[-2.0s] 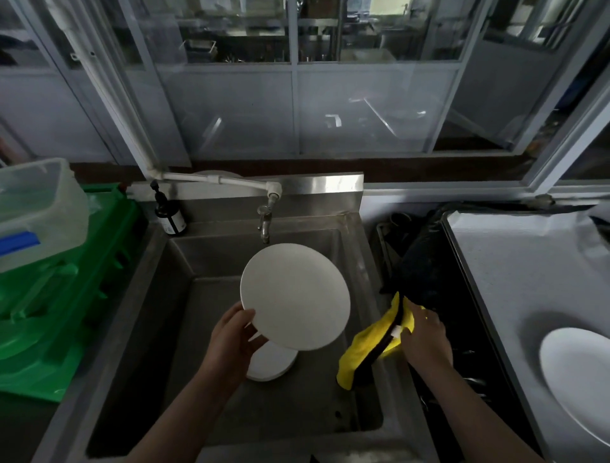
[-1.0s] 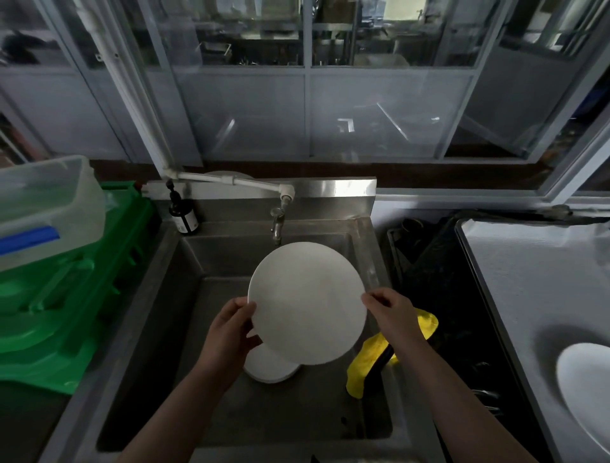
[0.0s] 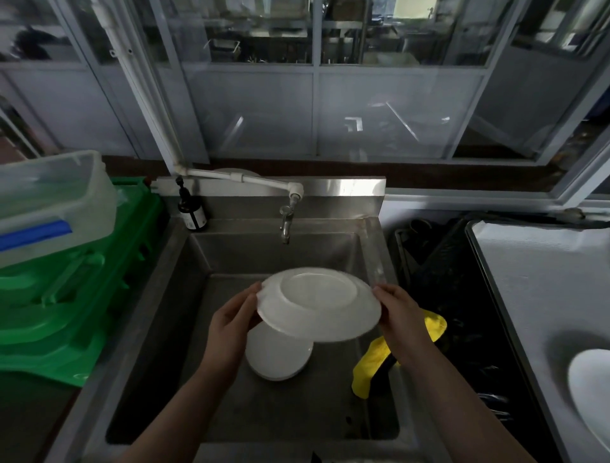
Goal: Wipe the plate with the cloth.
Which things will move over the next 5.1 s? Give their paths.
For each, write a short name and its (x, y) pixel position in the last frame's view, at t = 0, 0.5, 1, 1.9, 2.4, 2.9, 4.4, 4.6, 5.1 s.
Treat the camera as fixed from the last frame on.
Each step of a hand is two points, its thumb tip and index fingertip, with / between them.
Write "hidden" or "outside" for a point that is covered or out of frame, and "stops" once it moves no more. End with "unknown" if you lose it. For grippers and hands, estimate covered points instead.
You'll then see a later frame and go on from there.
white round plate: (318, 304) (317, 302) (311, 302) (285, 314) (275, 321) (273, 318) (286, 325) (285, 324) (289, 306)
yellow and black cloth: (382, 354) (382, 354) (382, 354) (398, 339) (398, 341) (387, 335) (325, 303) (326, 314) (339, 340)
left hand: (255, 296)/(262, 283) (261, 298)/(274, 288) (261, 288)/(276, 272) (239, 302)/(257, 298) (228, 309)/(245, 305) (228, 305)/(243, 301) (274, 292)/(291, 294) (269, 291)/(287, 289) (244, 282)/(264, 276)
right hand: (373, 289)/(369, 289) (370, 292)/(364, 281) (361, 301)/(353, 293) (360, 360)/(355, 338) (368, 373)/(367, 358) (348, 322)/(345, 311) (300, 279)/(302, 269) (312, 270)/(313, 263) (342, 278)/(340, 279)

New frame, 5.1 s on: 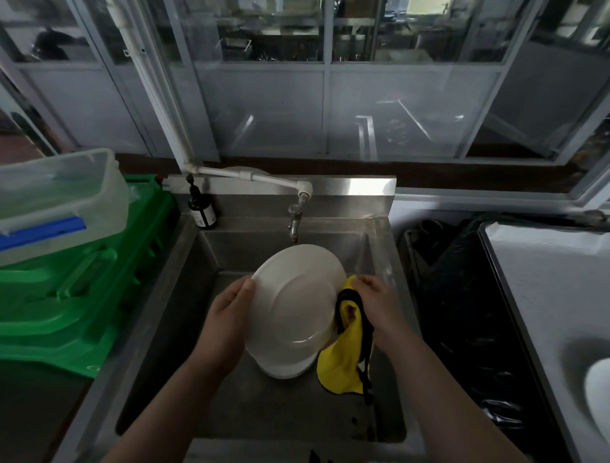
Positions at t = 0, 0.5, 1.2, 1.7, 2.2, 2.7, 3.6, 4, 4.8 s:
white round plate: (296, 305) (306, 305) (309, 315) (296, 331) (303, 315) (308, 304) (301, 300) (301, 301) (301, 296)
yellow and black cloth: (347, 342) (347, 374) (352, 320) (326, 322) (337, 333) (357, 362) (319, 337) (315, 332) (321, 334)
left hand: (252, 280)/(272, 275) (261, 287)/(281, 282) (287, 290)/(304, 284) (291, 298)/(308, 299) (271, 292)/(291, 288) (263, 285)/(284, 281) (271, 290)/(292, 283) (283, 290)/(300, 283) (261, 280)/(280, 279)
right hand: (351, 278)/(348, 279) (352, 315)/(346, 320) (347, 269)/(346, 267) (305, 288)/(304, 284) (328, 288)/(329, 281) (357, 306)/(354, 308) (320, 291)/(318, 285) (305, 282)/(304, 282) (308, 304)/(308, 300)

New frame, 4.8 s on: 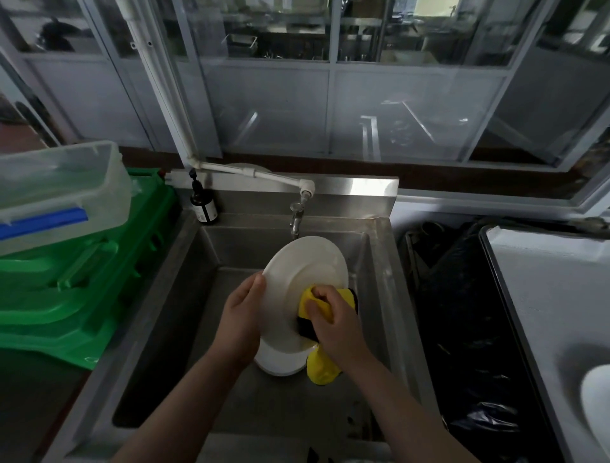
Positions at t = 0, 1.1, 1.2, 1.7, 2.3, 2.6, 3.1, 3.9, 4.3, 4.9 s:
white round plate: (301, 293) (301, 284) (300, 281) (297, 291) (298, 298) (294, 299) (279, 292) (272, 281) (271, 276) (281, 279)
yellow and black cloth: (320, 332) (337, 345) (336, 344) (309, 355) (300, 349) (295, 337) (298, 324) (324, 347) (297, 352) (279, 349)
left hand: (261, 276)/(281, 276) (255, 275)/(275, 268) (255, 274)/(275, 266) (264, 285)/(283, 277) (272, 293)/(292, 287) (264, 296)/(284, 291) (238, 285)/(255, 278) (225, 273)/(243, 268) (231, 269)/(245, 267) (249, 272)/(267, 267)
right hand: (308, 301)/(308, 297) (339, 305)/(336, 301) (338, 301)/(334, 297) (303, 302)/(300, 301) (283, 286)/(281, 288) (273, 299)/(270, 292) (277, 321)/(274, 319) (322, 310)/(319, 306) (298, 313)/(296, 313) (270, 302)/(270, 303)

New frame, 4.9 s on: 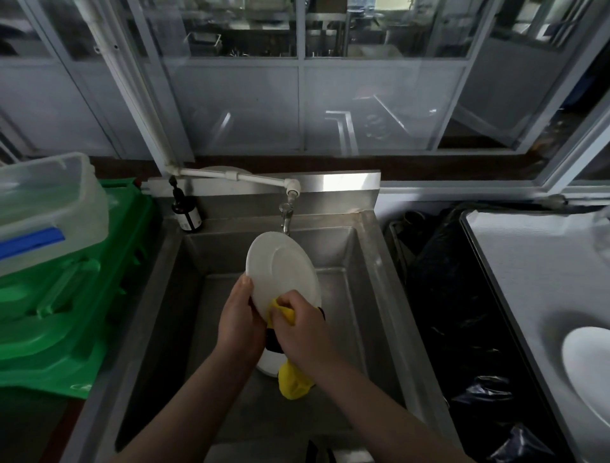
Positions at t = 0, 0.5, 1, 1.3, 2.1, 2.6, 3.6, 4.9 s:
white round plate: (282, 282) (304, 292) (317, 307) (303, 308) (304, 314) (316, 315) (316, 312) (308, 339)
yellow and black cloth: (291, 351) (298, 347) (312, 355) (342, 350) (403, 341) (409, 344) (423, 330) (423, 330)
left hand: (250, 278)/(266, 271) (276, 288)/(293, 284) (279, 295)/(296, 292) (262, 290)/(274, 286) (254, 302)/(270, 297) (267, 300)/(282, 295) (263, 300)/(278, 293) (246, 312)/(259, 299)
right hand: (274, 306)/(274, 306) (285, 288)/(285, 292) (303, 297)/(301, 300) (343, 294)/(342, 290) (423, 300)/(436, 286) (423, 323)/(432, 302) (358, 296)/(351, 299) (364, 302)/(354, 318)

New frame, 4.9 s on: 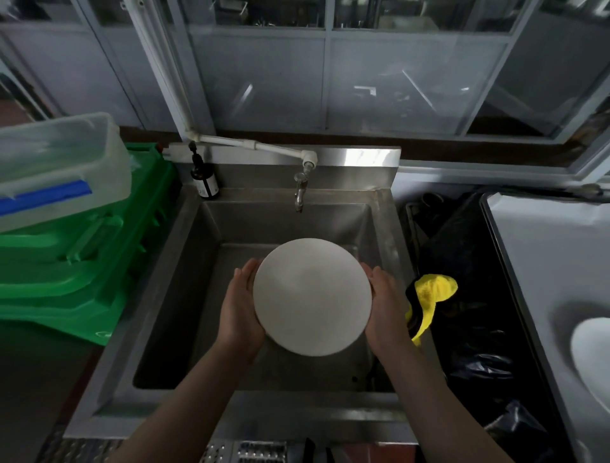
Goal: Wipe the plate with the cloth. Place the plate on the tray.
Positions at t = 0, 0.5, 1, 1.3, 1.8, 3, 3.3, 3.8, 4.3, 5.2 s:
white round plate: (312, 297) (364, 335) (427, 380) (511, 389) (585, 390) (586, 378) (588, 376) (606, 371) stops

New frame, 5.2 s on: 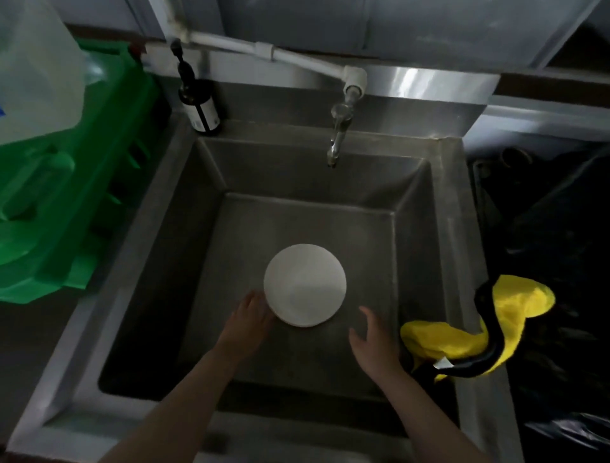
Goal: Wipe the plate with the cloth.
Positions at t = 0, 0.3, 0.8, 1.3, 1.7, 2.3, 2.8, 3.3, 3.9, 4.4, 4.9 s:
white round plate: (305, 284) (305, 284) (305, 284) (306, 296) (306, 317) (312, 317) (318, 276) (324, 269) (332, 294) (339, 301) (330, 304)
left hand: (273, 316)/(274, 289) (267, 304)/(261, 288) (263, 281)/(261, 284) (264, 287)/(262, 299) (265, 306)/(262, 317) (260, 319)/(259, 324) (251, 278)/(253, 283) (254, 269)/(260, 277) (270, 280)/(277, 283) (279, 284)/(285, 281) (284, 308)/(280, 279)
right hand: (350, 326)/(360, 305) (348, 309)/(355, 292) (345, 283)/(344, 281) (346, 289)/(344, 294) (350, 306)/(347, 312) (369, 316)/(364, 320) (384, 274)/(380, 275) (397, 269)/(391, 271) (399, 285)/(394, 299) (409, 300)/(401, 301) (414, 307)/(406, 303)

